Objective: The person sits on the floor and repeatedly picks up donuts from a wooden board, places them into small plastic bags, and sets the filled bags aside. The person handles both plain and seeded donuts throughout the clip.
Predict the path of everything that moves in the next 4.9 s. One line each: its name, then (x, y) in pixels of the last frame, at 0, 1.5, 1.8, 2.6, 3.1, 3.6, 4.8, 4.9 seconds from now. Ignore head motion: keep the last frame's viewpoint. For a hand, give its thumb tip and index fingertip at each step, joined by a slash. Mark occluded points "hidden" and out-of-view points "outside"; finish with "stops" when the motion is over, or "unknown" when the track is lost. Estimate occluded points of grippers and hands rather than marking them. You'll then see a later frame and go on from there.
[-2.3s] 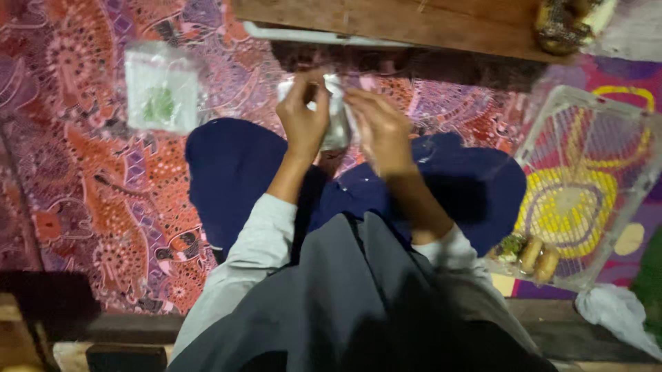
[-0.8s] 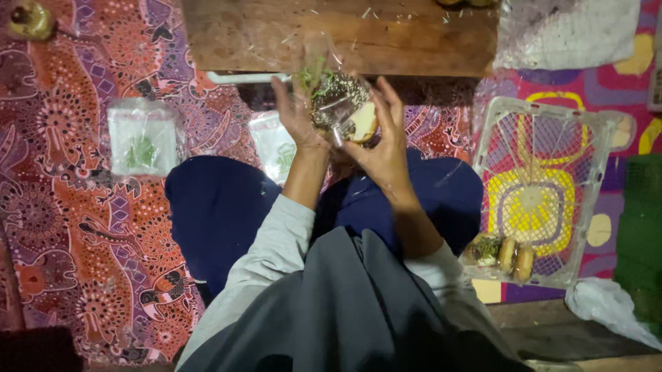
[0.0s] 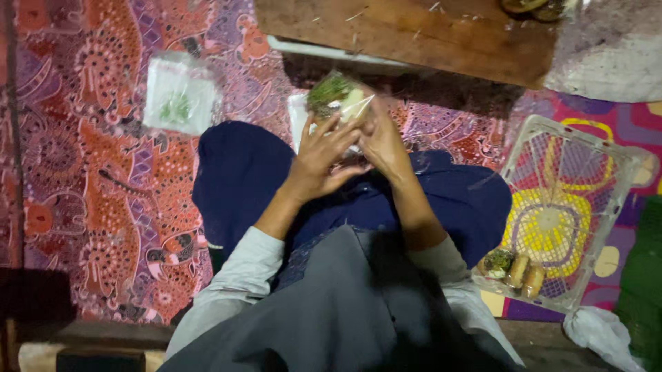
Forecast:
chocolate sprinkle and cream donut: (337, 101) (245, 190) (201, 155) (366, 133) (377, 139) stops
clear plastic bag with green logo: (335, 99) (253, 192) (212, 156) (366, 133) (378, 134) hidden hidden hidden
clear plastic bag with green logo: hidden (285, 119) (285, 119) (307, 126) (307, 113) (350, 90) (363, 42) (358, 45)
left hand: (347, 164)/(349, 141) (220, 176)/(237, 173) (195, 182)/(203, 188) (307, 120)/(304, 102) (313, 115)/(292, 87) (345, 109)/(344, 98) (325, 42)/(344, 24) (321, 42)/(338, 22)
right hand: (345, 128)/(359, 84) (266, 157)/(252, 161) (255, 142)/(266, 149) (381, 121)/(391, 111) (320, 115)/(321, 114) (349, 109)/(353, 85) (372, 106)/(407, 60) (367, 105)/(403, 60)

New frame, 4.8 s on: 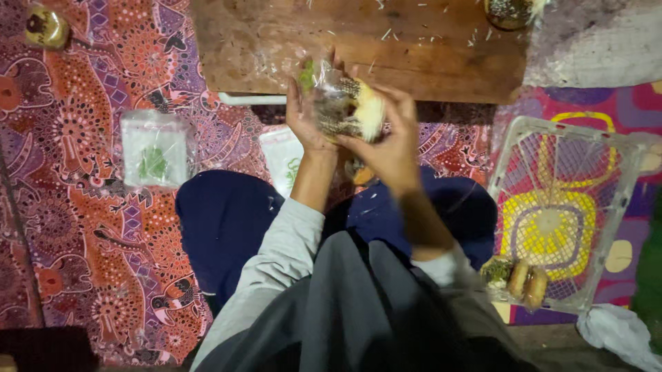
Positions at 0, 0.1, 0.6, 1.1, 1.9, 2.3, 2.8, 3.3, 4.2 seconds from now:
chocolate sprinkle and cream donut: (349, 110) (341, 116) (373, 151) (375, 159) (379, 156) (363, 156) (353, 118) (326, 138) (236, 253)
clear plastic bag with green logo: (319, 88) (313, 92) (312, 108) (329, 127) (336, 133) (351, 151) (350, 130) (317, 157) (191, 282)
left hand: (288, 83)/(305, 60) (283, 84)/(297, 61) (280, 94)/(291, 70) (298, 107)/(310, 83) (309, 116)/(319, 86) (312, 116)/(324, 89) (343, 141)/(345, 114) (348, 208)/(340, 186) (219, 234)/(222, 225)
right hand: (344, 143)/(370, 95) (337, 147)/(365, 97) (367, 175)/(394, 131) (369, 181)/(398, 141) (370, 175)/(396, 137) (360, 187)/(382, 144) (348, 135)/(371, 106) (339, 156)/(353, 116) (219, 232)/(197, 219)

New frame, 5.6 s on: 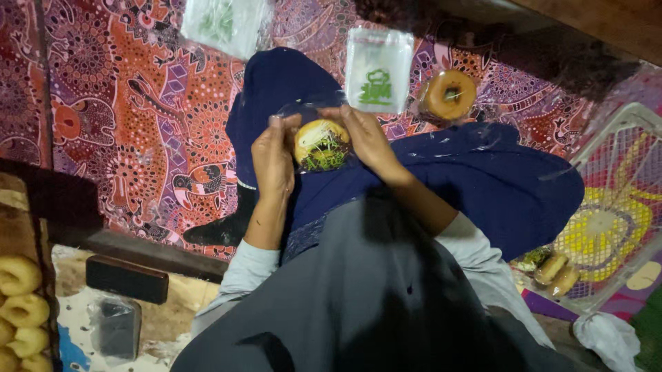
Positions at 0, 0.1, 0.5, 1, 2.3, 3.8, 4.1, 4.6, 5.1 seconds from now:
chocolate sprinkle and cream donut: (450, 94) (450, 94) (450, 94) (450, 94) (457, 105) (462, 134) (506, 134) (612, 256) (576, 245)
chocolate sprinkle and cream donut: (322, 146) (325, 140) (310, 137) (334, 88) (442, 109) (463, 134) (518, 151) (588, 247) (572, 237)
bagged golden donut: hidden hidden hidden hidden hidden (475, 138) (531, 183) (631, 263) (592, 260)
clear plastic bag with green logo: (448, 95) (448, 95) (448, 95) (448, 95) (456, 105) (461, 134) (505, 134) (612, 256) (576, 245)
clear plastic bag with green logo: (321, 143) (323, 137) (310, 137) (334, 88) (442, 109) (463, 134) (518, 151) (588, 247) (572, 237)
clear plastic bag with green logo: (378, 70) (378, 70) (378, 70) (378, 70) (378, 70) (378, 70) (378, 70) (378, 70) (369, 82)
left hand: (271, 121)/(295, 121) (286, 122)/(294, 124) (282, 133)/(284, 151) (291, 138)/(290, 148) (413, 82)/(421, 79) (432, 118)/(440, 106) (466, 111)/(482, 109) (422, 90)/(412, 87) (368, 84)/(365, 85)
right hand: (345, 109)/(325, 115) (351, 98)/(338, 108) (339, 117)/(351, 126) (325, 124)/(327, 102) (442, 100)/(453, 84) (489, 124)/(489, 107) (480, 155)/(547, 120) (572, 253)/(618, 258) (521, 169)/(560, 160)

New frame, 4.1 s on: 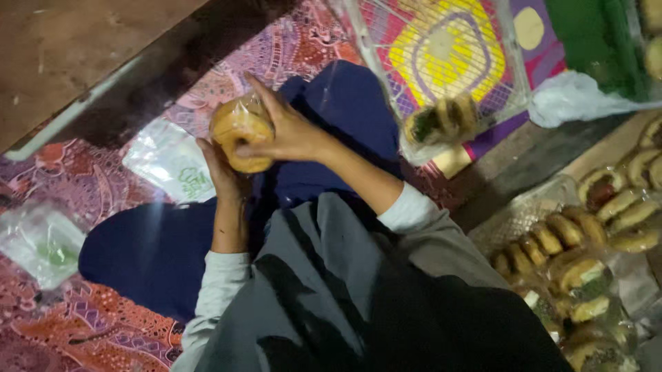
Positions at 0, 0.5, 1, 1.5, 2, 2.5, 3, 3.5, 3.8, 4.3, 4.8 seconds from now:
chocolate sprinkle and cream donut: (244, 122) (454, 65) (427, 88) stops
chocolate sprinkle and cream donut: (241, 139) (439, 76) (402, 99) (402, 99) (402, 99) (402, 99) (402, 99) (402, 99) (402, 99) hidden hidden
bagged golden donut: (323, 109) (469, 56) (446, 86) stops
chocolate sprinkle and cream donut: hidden hidden hidden hidden hidden outside (193, 69) (128, 85) (99, 146) (141, 309) (137, 302)
clear plastic bag with green logo: (244, 122) (454, 65) (427, 88) stops
clear plastic bag with green logo: (241, 139) (439, 76) (402, 99) (402, 99) (402, 99) (402, 99) (402, 99) (402, 99) (402, 99) hidden hidden
clear plastic bag with green logo: (171, 161) (171, 161) (183, 166) (156, 172) (146, 102) (141, 59) (96, 75) (127, 87) (103, 145) (143, 300) (143, 289)
left hand: (206, 142)/(229, 114) (200, 139)/(196, 143) (186, 166)/(186, 169) (134, 162)/(87, 149) (150, 125)/(113, 108) (103, 59)/(100, 45) (70, 96)/(81, 57) (204, 127)/(147, 122) (202, 177)/(165, 162) (130, 287)/(124, 279) (126, 297)/(129, 288)
right hand: (246, 156)/(254, 79) (441, 89)/(467, 56) (317, 100)/(325, 66) (159, 153)/(146, 143) (180, 135)/(141, 94) outside (220, 101)/(200, 34) (170, 111)/(143, 46) (156, 150)/(120, 104) (135, 292)/(134, 287) (125, 234)/(91, 229)

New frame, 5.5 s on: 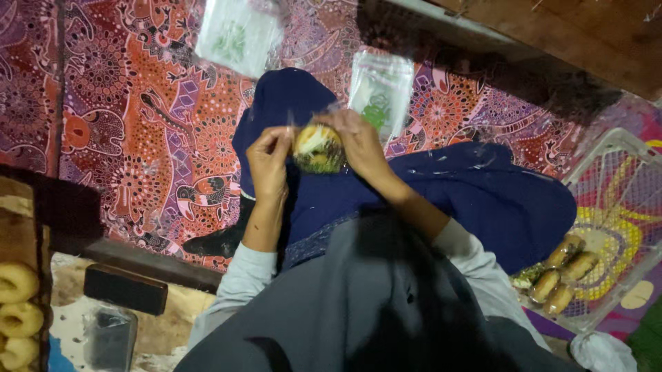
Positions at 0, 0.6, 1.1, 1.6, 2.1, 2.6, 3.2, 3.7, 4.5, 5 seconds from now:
chocolate sprinkle and cream donut: (319, 149) (346, 123) (379, 120) (410, 116) (438, 112) stops
chocolate sprinkle and cream donut: hidden hidden hidden hidden hidden hidden outside (346, 2) (293, 158) (307, 132)
clear plastic bag with green logo: (317, 143) (346, 123) (379, 120) (410, 116) (438, 112) stops
clear plastic bag with green logo: (380, 95) (380, 95) (374, 97) (393, 88) (379, 20) outside outside (342, 2) (291, 159) (303, 128)
left hand: (284, 126)/(292, 126) (324, 135)/(325, 135) (367, 102)/(370, 98) (371, 52)/(371, 30) outside outside outside (376, 95)/(364, 50) (273, 129)/(277, 122) (281, 135)/(277, 126)
right hand: (340, 116)/(325, 112) (368, 118)/(376, 107) (417, 90)/(435, 72) (418, 71)/(425, 48) (378, 55)/(381, 34) unknown

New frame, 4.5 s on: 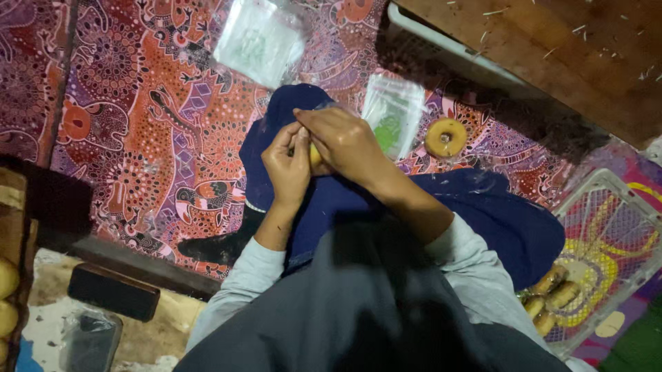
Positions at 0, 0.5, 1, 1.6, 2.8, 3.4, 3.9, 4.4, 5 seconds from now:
chocolate sprinkle and cream donut: (319, 157) (338, 131) (334, 115) (404, 125) (468, 133) stops
chocolate sprinkle and cream donut: hidden hidden hidden hidden hidden hidden outside outside (437, 63)
clear plastic bag with green logo: (319, 157) (335, 128) (332, 116) (402, 125) (468, 132) stops
clear plastic bag with green logo: (392, 116) (392, 116) (392, 116) (392, 116) (425, 105) outside outside (451, 5) (385, 68)
left hand: (304, 126)/(307, 119) (318, 132)/(314, 123) (292, 123)/(298, 126) (379, 129)/(372, 128) (408, 72)/(411, 48) outside outside (421, 19)/outside (395, 124)/(399, 104)
right hand: (314, 133)/(306, 112) (343, 147)/(342, 117) (358, 104)/(356, 113) (411, 121)/(418, 112) (437, 96)/(445, 75) outside (482, 3)/outside (428, 54)/(483, 4) (390, 98)/(403, 55)

